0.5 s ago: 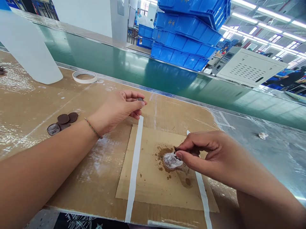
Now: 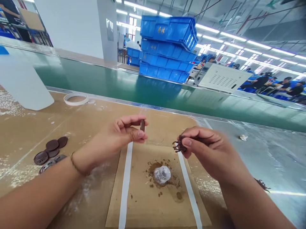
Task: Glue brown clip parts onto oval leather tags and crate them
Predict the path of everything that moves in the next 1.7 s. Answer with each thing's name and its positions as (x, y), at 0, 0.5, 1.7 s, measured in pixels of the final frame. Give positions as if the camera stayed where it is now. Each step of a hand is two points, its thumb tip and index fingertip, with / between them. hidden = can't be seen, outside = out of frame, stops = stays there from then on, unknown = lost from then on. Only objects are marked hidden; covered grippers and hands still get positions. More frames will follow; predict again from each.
brown oval leather tag: (142, 126) (158, 144) (159, 147)
brown pronged clip part: (180, 145) (177, 143) (166, 147)
left hand: (149, 132)/(150, 119) (161, 151)/(164, 135) (163, 150)/(164, 140)
right hand: (179, 141)/(180, 144) (179, 141)/(178, 142) (166, 149)/(166, 153)

